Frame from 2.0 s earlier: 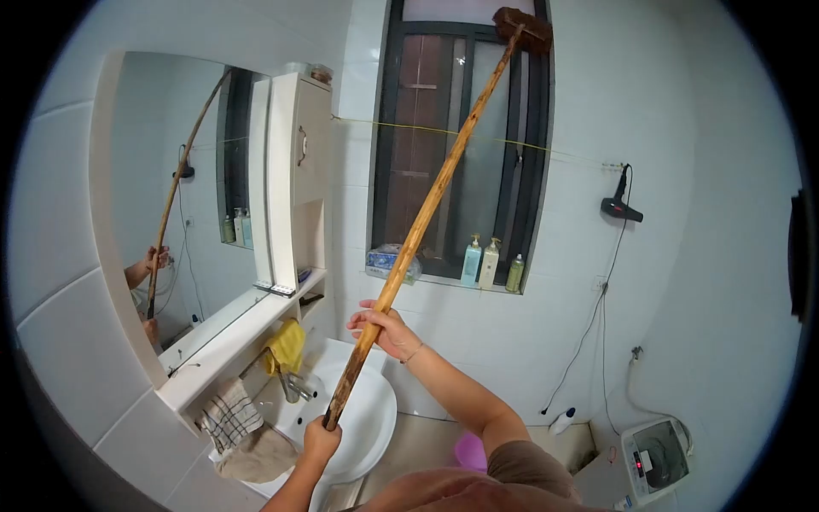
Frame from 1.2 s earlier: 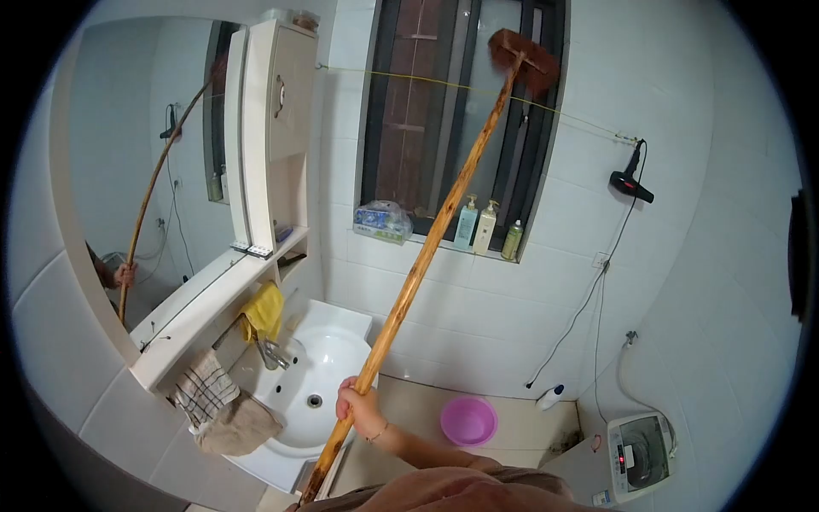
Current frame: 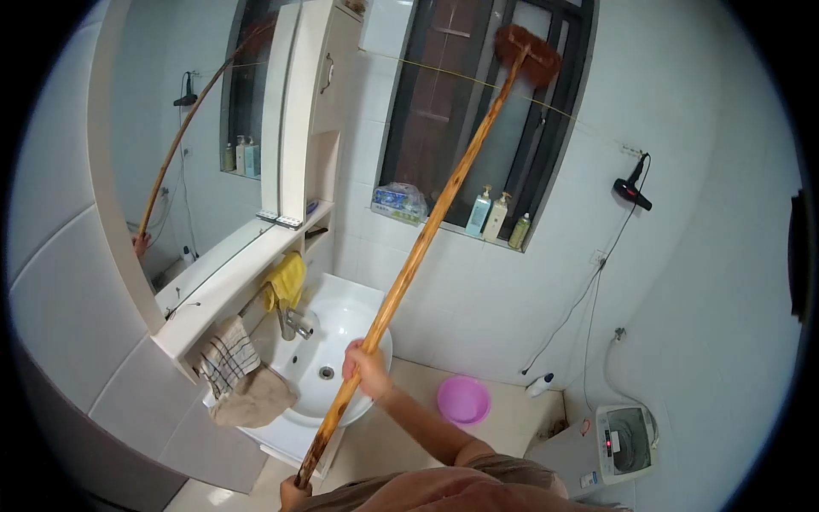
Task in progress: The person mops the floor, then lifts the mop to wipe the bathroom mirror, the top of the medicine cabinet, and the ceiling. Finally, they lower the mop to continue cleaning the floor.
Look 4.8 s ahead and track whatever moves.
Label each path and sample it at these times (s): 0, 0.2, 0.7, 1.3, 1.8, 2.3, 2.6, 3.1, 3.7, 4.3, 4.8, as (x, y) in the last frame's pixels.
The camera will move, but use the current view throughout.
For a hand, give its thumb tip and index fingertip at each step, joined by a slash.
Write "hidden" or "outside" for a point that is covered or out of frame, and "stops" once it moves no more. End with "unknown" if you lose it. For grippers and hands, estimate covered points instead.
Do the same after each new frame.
long wooden-handled broom with brown head: (439, 212) (443, 169) (396, 141) (433, 144) (482, 173) (408, 178) (399, 186) (409, 195) (391, 181) (350, 252) (376, 256)
left hand: (313, 470)/(309, 471) (337, 426)/(332, 427) (335, 400)/(328, 404) (352, 394)/(345, 398) (377, 387)/(373, 387) (343, 412)/(339, 411) (334, 410)/(332, 410) (331, 415)/(330, 416) (337, 412)/(333, 412) (310, 502)/(305, 505) (303, 507)/(299, 510)
right hand: (354, 334)/(356, 338) (385, 250)/(388, 256) (352, 216)/(358, 218) (386, 206)/(391, 209) (444, 202)/(450, 207) (372, 221)/(379, 226) (366, 221)/(373, 224) (373, 239)/(379, 241) (358, 226)/(363, 226) (307, 340)/(312, 341) (305, 375)/(311, 371)

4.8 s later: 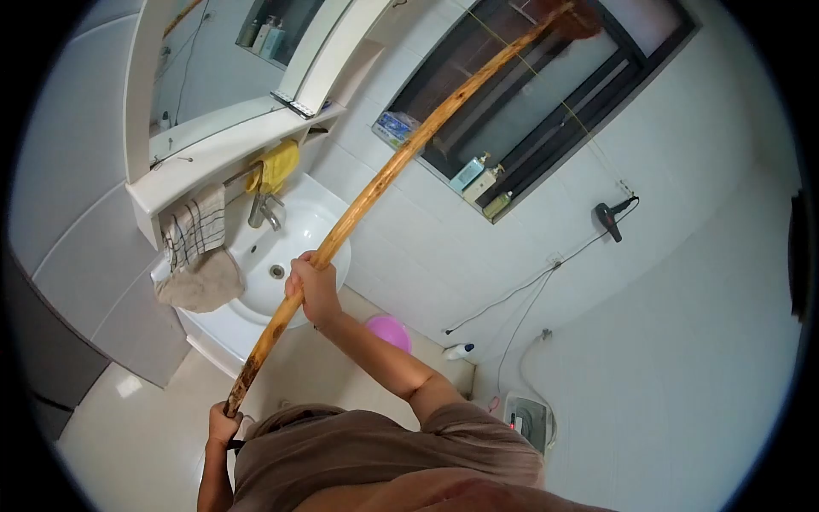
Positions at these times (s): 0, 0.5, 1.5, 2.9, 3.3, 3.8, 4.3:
long wooden-handled broom with brown head: (394, 168) (471, 242) (404, 218) (393, 210) (353, 239) (409, 185) (480, 121)
left hand: (237, 412)/(231, 414) (232, 428)/(228, 423) (229, 438)/(223, 438) unknown
right hand: (293, 260)/(300, 258) (366, 307)/(355, 289) (319, 292)/(314, 291) (300, 328)/(300, 328) (249, 425)/(244, 423) unknown

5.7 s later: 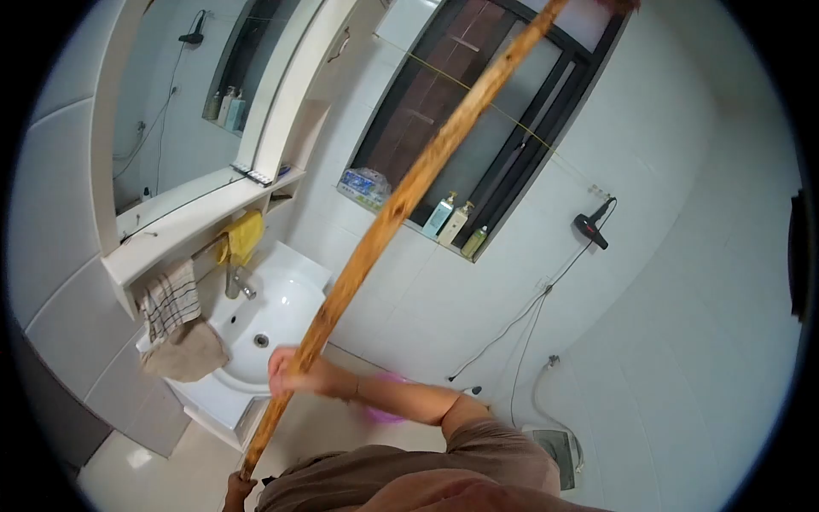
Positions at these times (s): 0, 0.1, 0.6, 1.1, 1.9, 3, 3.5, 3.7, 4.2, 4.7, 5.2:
long wooden-handled broom with brown head: (413, 187) (418, 220) (398, 349) (358, 398) (316, 429) (347, 316) (352, 266) (338, 304) (376, 255) (374, 262) (382, 276)
left hand: (257, 479)/(249, 474) (241, 500)/(233, 497) outside unknown
right hand: (278, 377)/(277, 372) (255, 424)/(255, 417) (224, 485)/(221, 478) (217, 473)/(215, 469) (250, 459)/(250, 457) (266, 424)/(266, 424) (299, 332)/(300, 338) (279, 381)/(284, 387) (327, 313)/(331, 322) (318, 332)/(323, 336) (331, 331)/(334, 334)

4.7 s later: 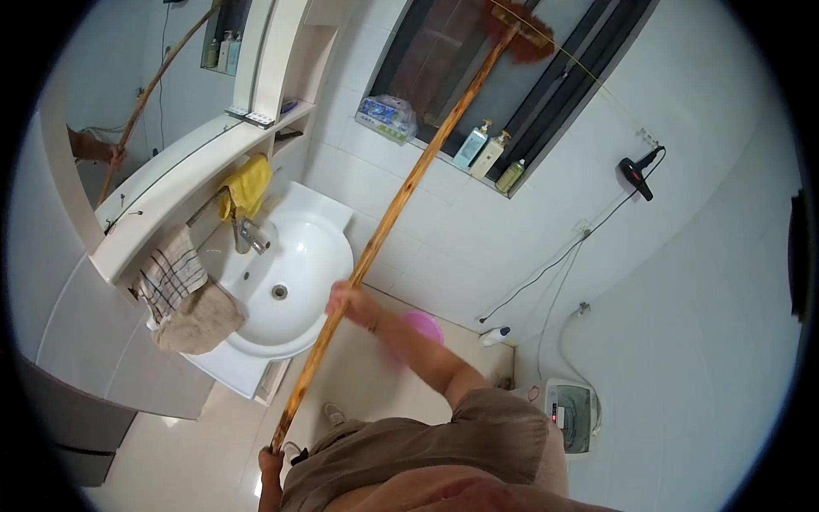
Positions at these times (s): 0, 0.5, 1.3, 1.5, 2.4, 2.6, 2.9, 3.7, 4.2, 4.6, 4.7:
long wooden-handled broom with brown head: (398, 202) (407, 220) (371, 277) (363, 265) (323, 219) (320, 213) (311, 272) (299, 233) (274, 240) (276, 227) (275, 254)
left hand: (283, 449)/(275, 449) (280, 450)/(274, 453) (250, 500)/(245, 502) (256, 496)/(250, 497) (265, 476)/(259, 476) (264, 476)/(257, 475) outside (247, 493)/(242, 495) (269, 502)/(263, 502) (266, 487)/(259, 486) (268, 510)/(262, 509)
right hand: (333, 292)/(340, 296) (347, 292)/(352, 295) (308, 363)/(311, 364) (301, 355)/(304, 357) (276, 296)/(283, 300) (273, 291)/(278, 298) (266, 359)/(271, 365) (251, 311)/(258, 319) (238, 325)/(243, 332) (238, 297)/(245, 304) (238, 337)/(243, 342)

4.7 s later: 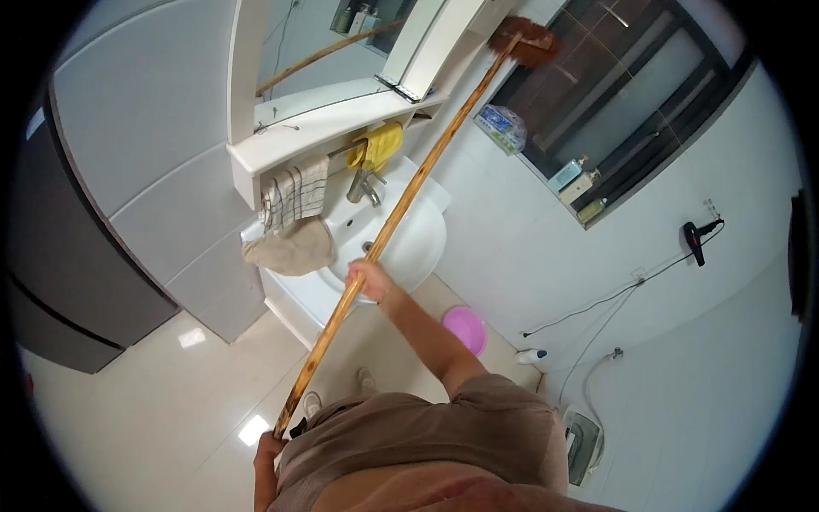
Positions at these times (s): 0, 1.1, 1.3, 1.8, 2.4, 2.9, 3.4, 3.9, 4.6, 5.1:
long wooden-handled broom with brown head: (401, 207) (445, 142) (453, 129) (492, 91) (557, 76) (644, 41) hidden hidden hidden hidden

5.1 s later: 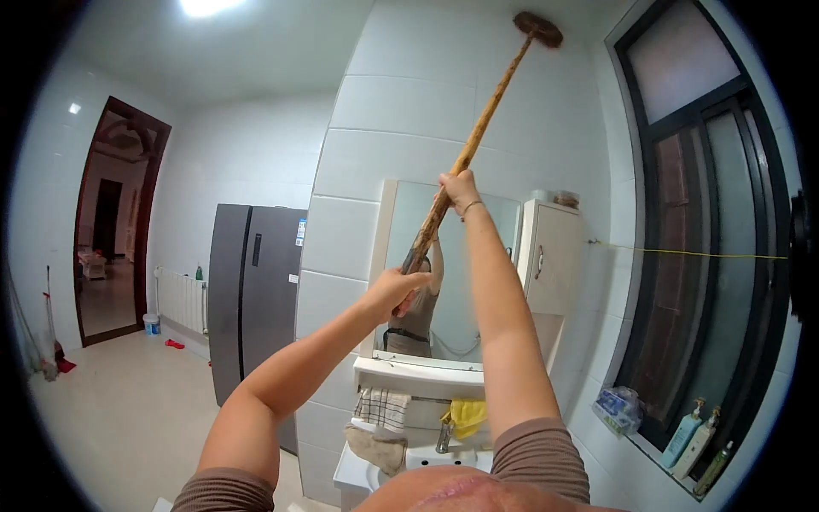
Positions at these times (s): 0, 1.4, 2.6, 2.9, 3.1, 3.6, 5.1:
long wooden-handled broom with brown head: (475, 136) (243, 231) (450, 225) (370, 249) (289, 263) (235, 197) (322, 286)
left hand: (428, 268)/(411, 283) (224, 499)/(215, 505) (327, 422)/(315, 423) outside outside (203, 448)/(189, 452) outside
right hand: (440, 174)/(443, 178) (197, 371)/(213, 360) (378, 292)/(384, 294) (275, 405)/(296, 395) (219, 439)/(237, 428) (195, 300)/(213, 291) (242, 420)/(261, 404)

